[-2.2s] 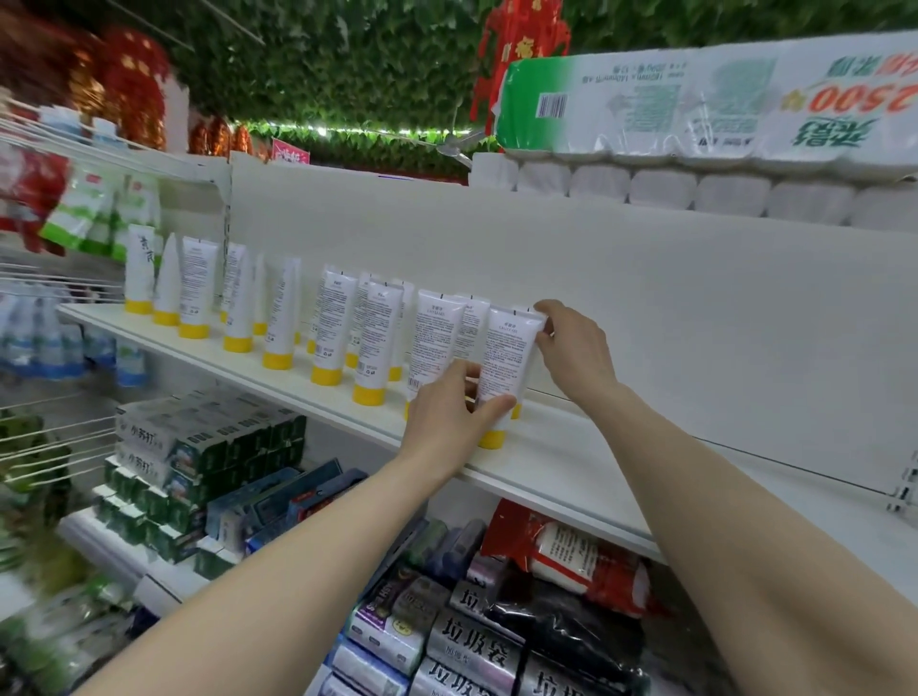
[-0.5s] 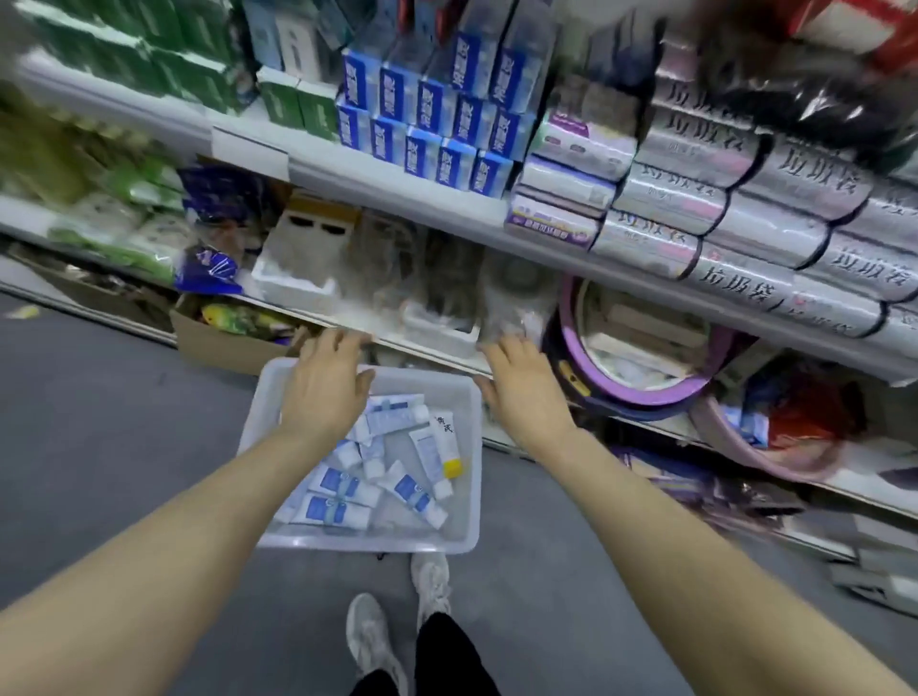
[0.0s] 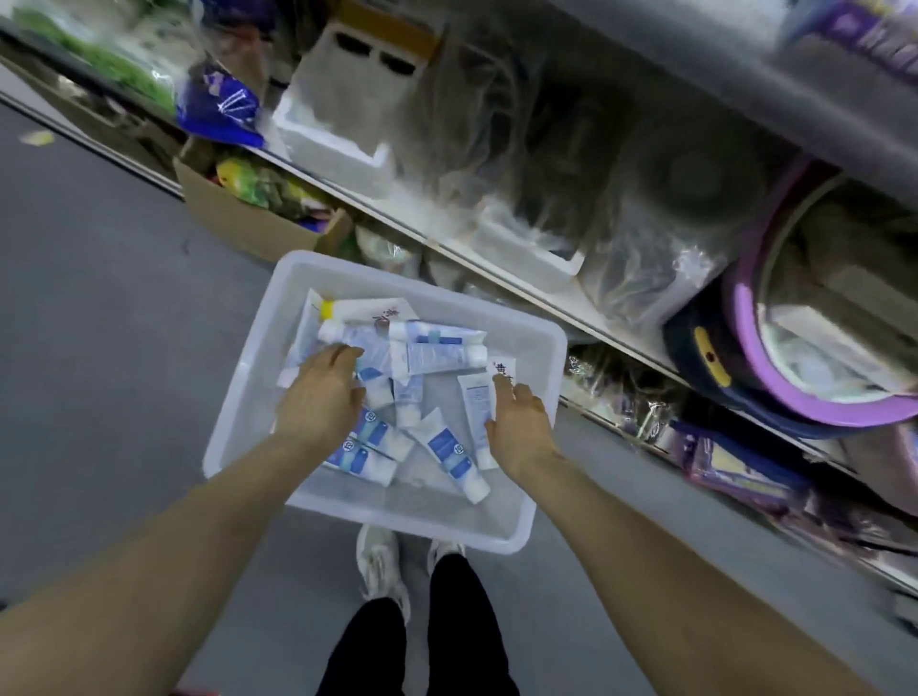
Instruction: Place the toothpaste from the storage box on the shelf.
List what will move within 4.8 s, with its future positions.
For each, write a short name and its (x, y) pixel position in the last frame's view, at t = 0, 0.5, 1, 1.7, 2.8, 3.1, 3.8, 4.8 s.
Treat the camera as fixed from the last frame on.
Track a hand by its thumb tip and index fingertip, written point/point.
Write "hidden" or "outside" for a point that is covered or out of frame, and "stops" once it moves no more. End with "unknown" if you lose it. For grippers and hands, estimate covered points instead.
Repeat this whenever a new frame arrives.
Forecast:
white tube with yellow cap: (503, 376) (505, 381) (514, 387) (537, 403) hidden hidden hidden hidden
white tube with yellow cap: (366, 310) (373, 313) (358, 320) (340, 418) hidden hidden hidden hidden
left hand: (354, 390)/(353, 352) (368, 333)/(362, 300) (378, 344)/(377, 322) (365, 391)/(362, 342) unknown
right hand: (492, 415)/(501, 371) (494, 410)/(485, 358) (471, 435)/(487, 385) (521, 387)/(536, 362) unknown

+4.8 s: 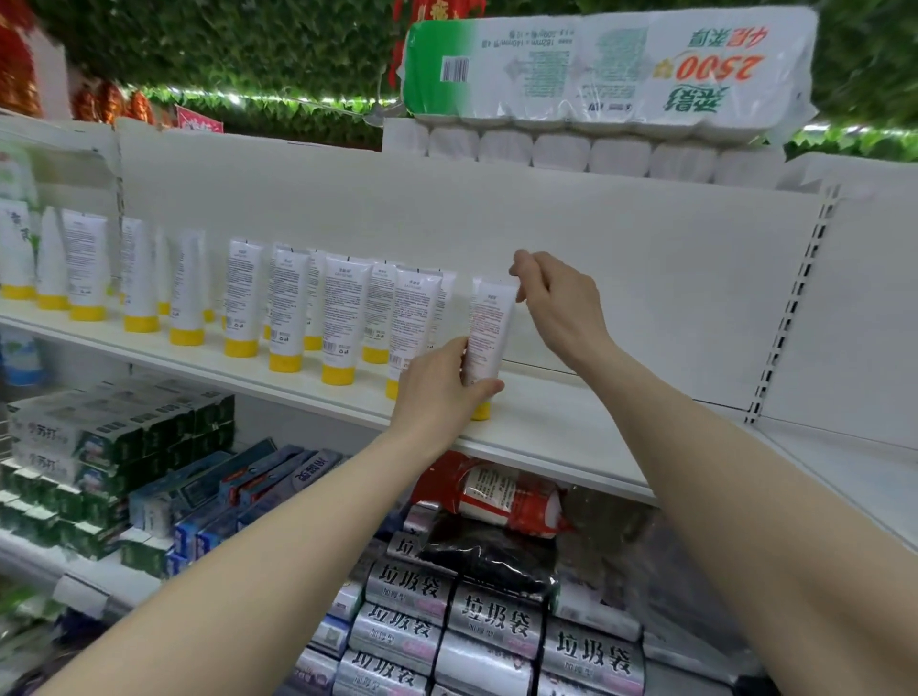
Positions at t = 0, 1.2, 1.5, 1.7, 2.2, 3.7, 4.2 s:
left hand: (502, 380)/(480, 363) (419, 380)/(390, 374) (393, 374)/(371, 342) (354, 384)/(342, 337) (164, 550)/(169, 496) outside outside
right hand: (523, 254)/(516, 284) (477, 289)/(489, 288) (484, 291)/(496, 264) (466, 305)/(479, 275) (295, 525)/(316, 481) outside outside

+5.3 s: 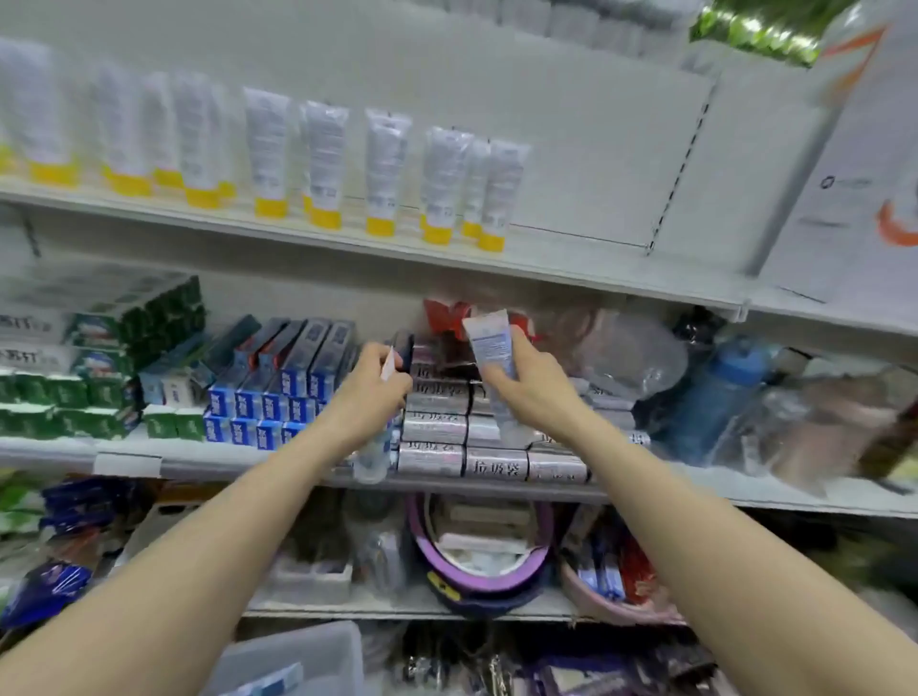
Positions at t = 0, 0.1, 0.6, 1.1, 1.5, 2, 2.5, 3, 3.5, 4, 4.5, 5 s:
blue and white toothpaste tube: (496, 370) (545, 324) (591, 194) (532, 197) stops
blue and white toothpaste tube: (380, 416) (423, 348) (545, 199) (544, 190) (586, 188) (591, 202) (562, 201) stops
left hand: (408, 381)/(403, 369) (446, 339)/(427, 303) (540, 199)/(517, 161) (532, 188)/(520, 151) (582, 186)/(579, 150) (590, 224)/(586, 192) (559, 241)/(543, 232) (545, 254)/(541, 215) (397, 366)/(396, 330) (224, 611)/(223, 570) outside outside
right hand: (484, 363)/(489, 341) (532, 304)/(536, 289) (592, 179)/(591, 167) (533, 186)/(546, 178) (573, 153)/(578, 151) (615, 157)/(611, 153) (589, 186)/(586, 176) (596, 231)/(596, 218) (504, 347)/(511, 332) (325, 575)/(327, 560) outside outside

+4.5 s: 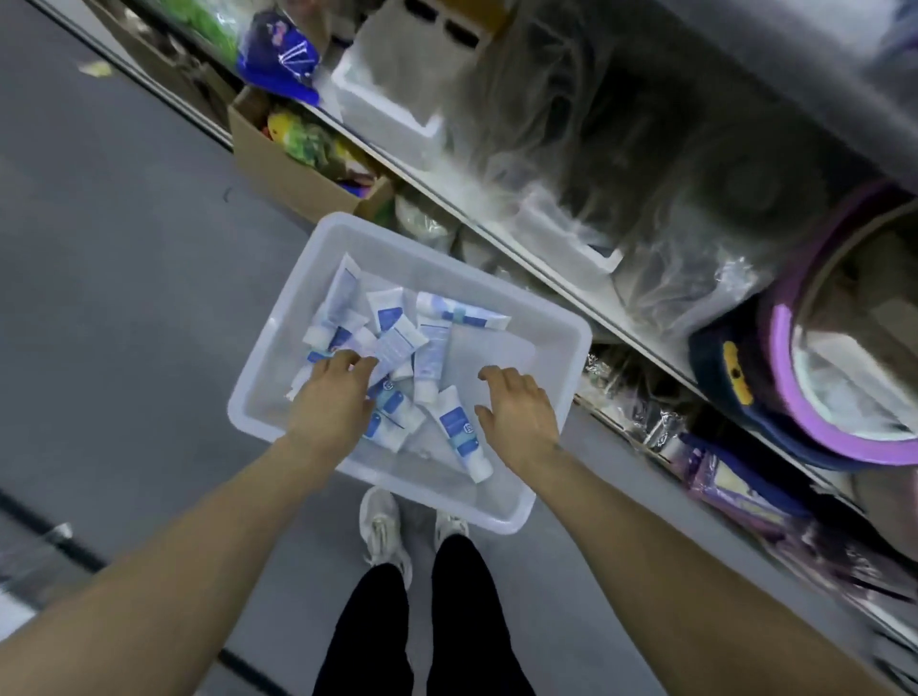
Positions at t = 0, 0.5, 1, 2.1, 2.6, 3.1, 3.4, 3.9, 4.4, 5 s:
blue and white toothpaste tube: (459, 433) (452, 423) (483, 404) hidden hidden hidden hidden hidden hidden hidden
right hand: (482, 408)/(485, 379) (441, 437)/(461, 391) (467, 419)/(488, 382) unknown

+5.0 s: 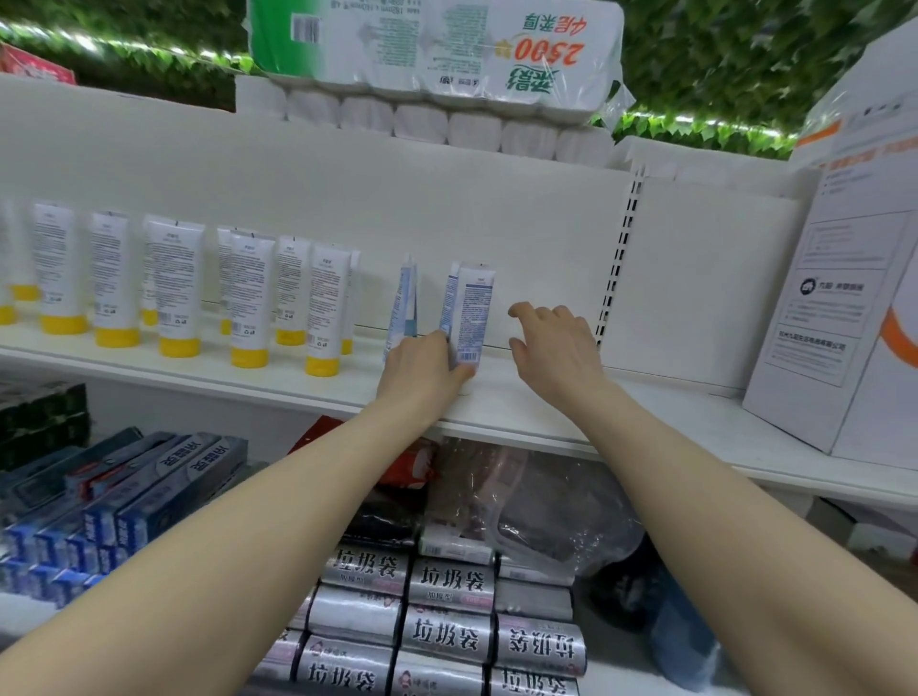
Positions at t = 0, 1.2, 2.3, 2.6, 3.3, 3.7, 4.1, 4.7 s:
blue and white toothpaste tube: outside outside outside outside outside outside (222, 641) (554, 350)
blue and white toothpaste tube: outside outside hidden hidden outside outside outside (297, 436)
left hand: (473, 360)/(449, 360) outside outside outside outside outside (15, 659)/(12, 638) (332, 363)/(321, 340)
right hand: (516, 337)/(516, 310) outside outside outside outside outside (193, 612)/(248, 587) (559, 310)/(586, 309)

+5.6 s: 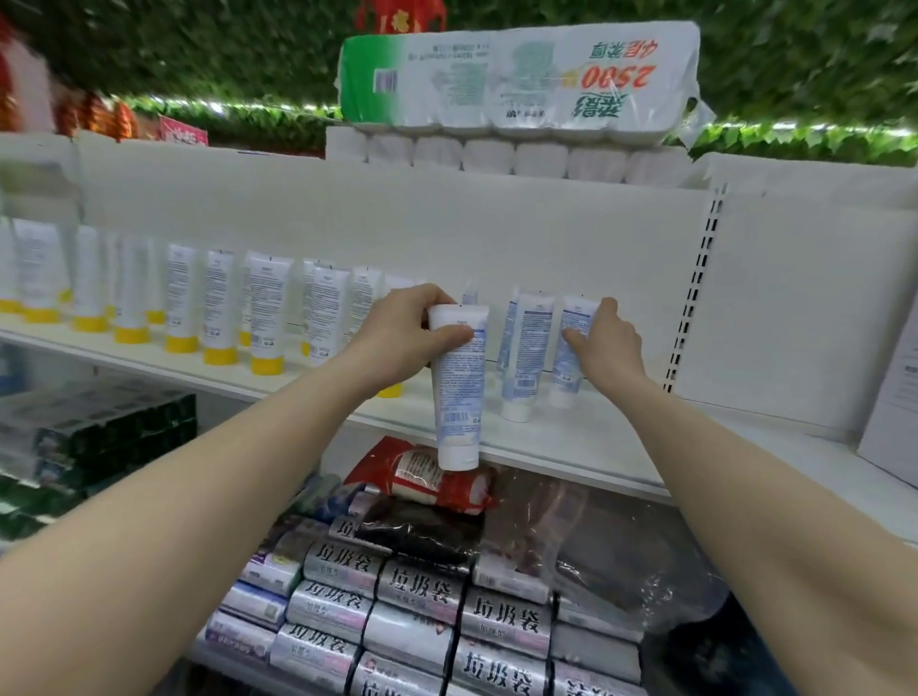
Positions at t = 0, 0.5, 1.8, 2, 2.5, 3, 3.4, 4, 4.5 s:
blue and white toothpaste tube: (458, 385) (514, 373) (595, 369) (597, 367) (590, 370) (534, 376) hidden hidden hidden
left hand: (469, 327)/(459, 314) (529, 311)/(522, 297) (524, 400)/(514, 386) (522, 404)/(514, 389) (496, 389)/(488, 366) (279, 463)/(281, 424) (22, 658)/(33, 621) outside outside
right hand: (572, 326)/(597, 319) (638, 302)/(623, 286) (621, 304)/(622, 307) (623, 323)/(617, 305) (616, 336)/(617, 300) (427, 469)/(433, 422) (183, 687)/(209, 631) outside outside

